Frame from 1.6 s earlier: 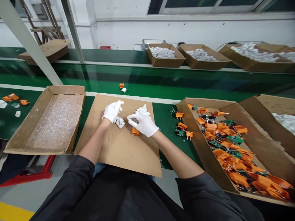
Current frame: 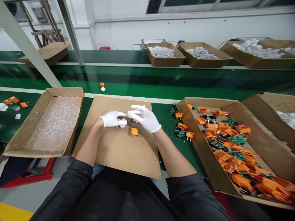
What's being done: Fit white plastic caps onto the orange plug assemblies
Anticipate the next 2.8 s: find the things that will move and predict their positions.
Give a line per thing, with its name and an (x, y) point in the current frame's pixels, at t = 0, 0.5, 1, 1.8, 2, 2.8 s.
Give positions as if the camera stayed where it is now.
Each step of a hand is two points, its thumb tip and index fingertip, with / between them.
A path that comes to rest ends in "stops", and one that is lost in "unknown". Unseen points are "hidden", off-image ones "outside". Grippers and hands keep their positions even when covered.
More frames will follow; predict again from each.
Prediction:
orange plug assembly with circuit board: (182, 126) (182, 126) (182, 126) (169, 126) (150, 120) (124, 121)
left hand: (126, 124)/(129, 122) (131, 114)/(127, 123) (130, 109)/(129, 118) (133, 114)/(132, 118) (137, 120)/(138, 112) (132, 107)/(129, 112)

